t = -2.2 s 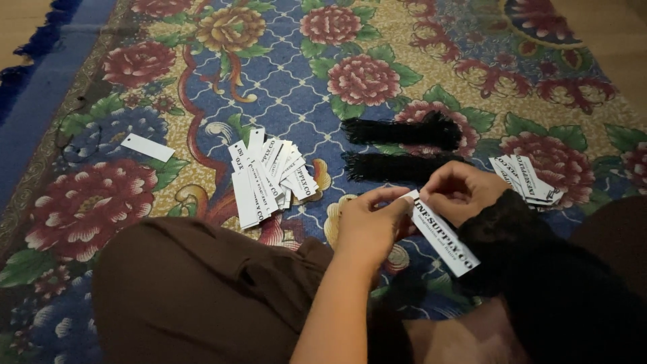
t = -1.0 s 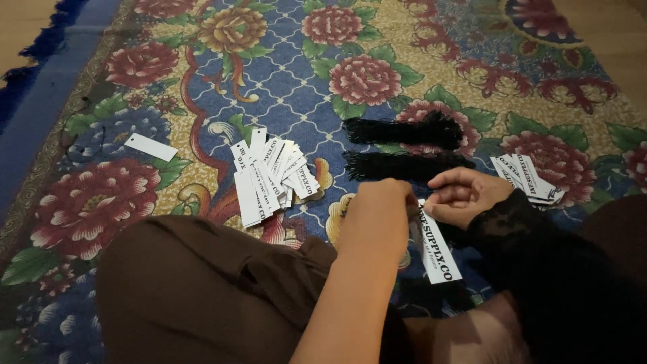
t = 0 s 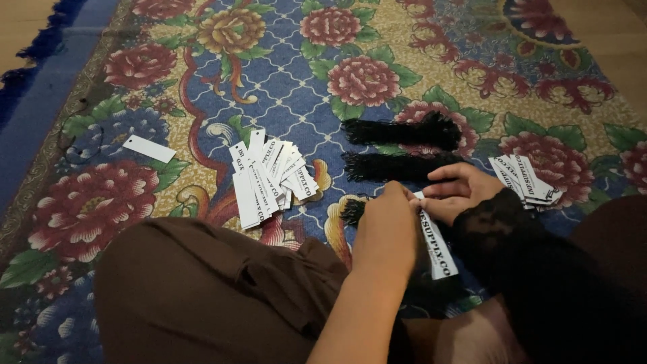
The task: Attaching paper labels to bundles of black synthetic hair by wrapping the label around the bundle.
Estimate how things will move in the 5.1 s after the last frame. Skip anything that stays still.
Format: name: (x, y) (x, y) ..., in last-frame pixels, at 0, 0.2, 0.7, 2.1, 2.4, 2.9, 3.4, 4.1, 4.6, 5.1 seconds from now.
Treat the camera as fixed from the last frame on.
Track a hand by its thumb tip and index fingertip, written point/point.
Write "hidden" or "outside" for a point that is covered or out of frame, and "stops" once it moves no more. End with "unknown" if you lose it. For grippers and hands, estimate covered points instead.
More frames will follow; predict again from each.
white printed paper label: (436, 241) (432, 238) (445, 249) (453, 188) (519, 186) (514, 175) stops
left hand: (413, 200)/(410, 207) (411, 207)/(413, 209) (409, 211)/(414, 208) (387, 214)/(392, 210) (373, 220)/(387, 214) (371, 224)/(383, 217) (344, 225)/(349, 224) (416, 220)/(415, 193) (413, 234)/(403, 200) (382, 217)/(383, 214)
right hand: (423, 201)/(432, 175) (430, 204)/(437, 181) (425, 209)/(428, 176) (476, 180)/(477, 191) (511, 169)/(511, 166) (521, 174)/(536, 159) (439, 207)/(441, 193) (418, 218)/(419, 211) (444, 215)/(416, 193) (458, 225)/(446, 212)

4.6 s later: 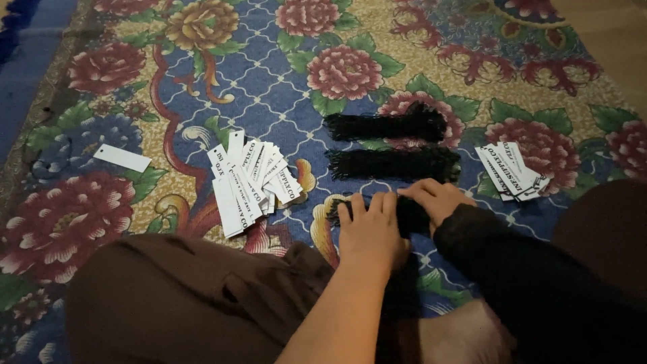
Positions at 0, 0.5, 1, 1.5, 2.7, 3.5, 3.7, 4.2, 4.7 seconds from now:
left hand: (401, 236)/(389, 201) (368, 221)/(370, 217) (395, 214)/(408, 196) (391, 227)/(401, 210) (332, 194)/(344, 195) (350, 208)/(357, 213) (348, 200)/(354, 200) (373, 230)/(374, 226) (368, 213)/(372, 209)
right hand: (433, 212)/(404, 191) (448, 221)/(435, 208) (443, 212)/(434, 199) (411, 205)/(416, 200) (435, 206)/(438, 201) (418, 200)/(418, 208) (409, 210)/(411, 216) (386, 223)/(388, 218) (390, 218)/(393, 213)

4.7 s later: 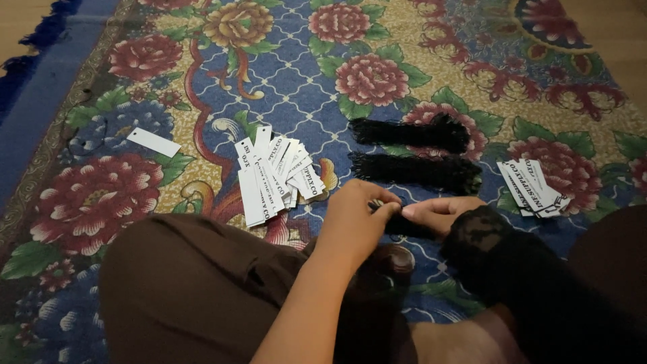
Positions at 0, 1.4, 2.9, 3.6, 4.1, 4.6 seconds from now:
white printed paper label: (308, 181) (416, 215) (419, 228) (464, 204) (452, 211) (457, 237)
thin black string: (400, 208) hidden hidden (443, 168) (430, 175) (445, 195)
left hand: (392, 208)/(396, 205) (402, 238)/(389, 187) (406, 186)/(406, 189) (386, 174)/(386, 176) (424, 190)/(427, 196) (437, 211)/(445, 221)
right hand: (408, 218)/(411, 213) (430, 199)/(430, 191) (447, 180)/(437, 195) (470, 182)/(455, 182) (444, 185)/(442, 187) (455, 182)/(434, 208)

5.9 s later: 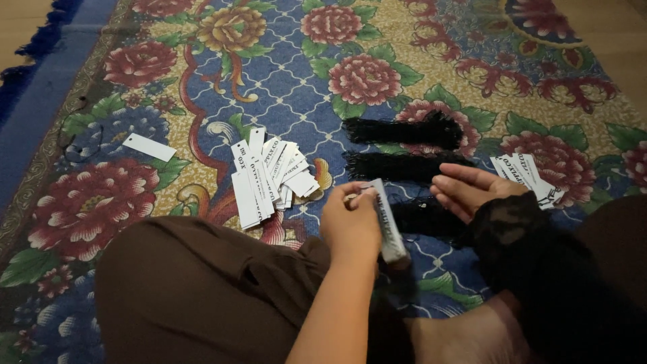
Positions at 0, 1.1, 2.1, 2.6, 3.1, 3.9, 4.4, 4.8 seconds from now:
white printed paper label: (387, 221) (444, 200) (457, 220) (440, 254) (444, 250) (427, 252) (434, 247) (432, 241)
thin black string: (365, 189) hidden hidden (415, 213) (418, 202) hidden hidden hidden
left hand: (374, 194)/(370, 188) (401, 197)/(395, 196) (405, 196)/(402, 196) (405, 225)/(406, 220) (401, 221)/(409, 217) (412, 211)/(414, 214) (415, 208)/(415, 207) (411, 207)/(409, 210)
right hand: (438, 180)/(445, 167) (422, 212)/(420, 207) (448, 216)/(431, 226) (429, 211)/(432, 197) (423, 211)/(431, 190) (420, 215)/(424, 187) (425, 199)/(433, 188) (423, 203)/(429, 187)

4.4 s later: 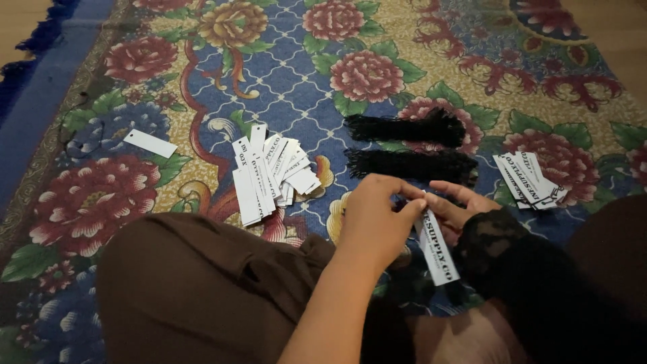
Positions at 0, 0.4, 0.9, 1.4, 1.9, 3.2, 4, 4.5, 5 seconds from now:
white printed paper label: (436, 245) (434, 239) (439, 242) (444, 244) (443, 243) (445, 235) (440, 234) (440, 231) (436, 242)
left hand: (417, 205)/(417, 204) (412, 204)/(410, 207) (406, 211)/(411, 208) (405, 207)/(412, 205) (405, 212)/(412, 208) (413, 209)/(409, 212) (406, 209)/(408, 202) (408, 201)/(414, 213) (410, 203)/(402, 216)

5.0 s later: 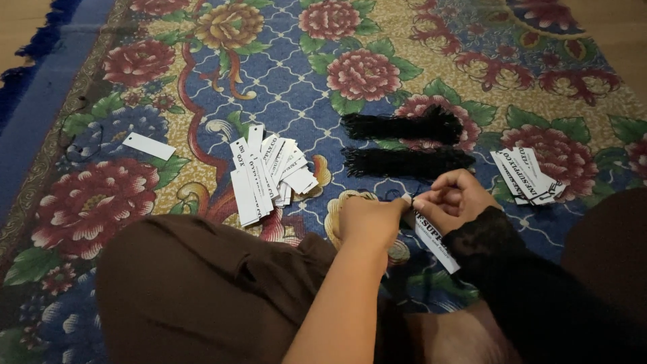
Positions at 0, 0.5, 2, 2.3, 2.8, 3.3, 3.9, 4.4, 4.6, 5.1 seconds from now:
white printed paper label: (434, 241) (430, 256) (439, 190) (448, 179) (488, 176) (515, 174) (517, 167) stops
left hand: (406, 201)/(399, 215) (405, 207)/(401, 215) (412, 209)/(399, 200) (422, 209)/(414, 202) (410, 221)/(398, 212) (392, 217)/(385, 210) (390, 213)/(390, 206) (428, 214)/(431, 202) (436, 209)/(436, 203) (385, 193)/(387, 193)
right hand: (420, 203)/(437, 187) (417, 217)/(421, 189) (445, 198)/(450, 187) (449, 195)/(450, 189) unknown

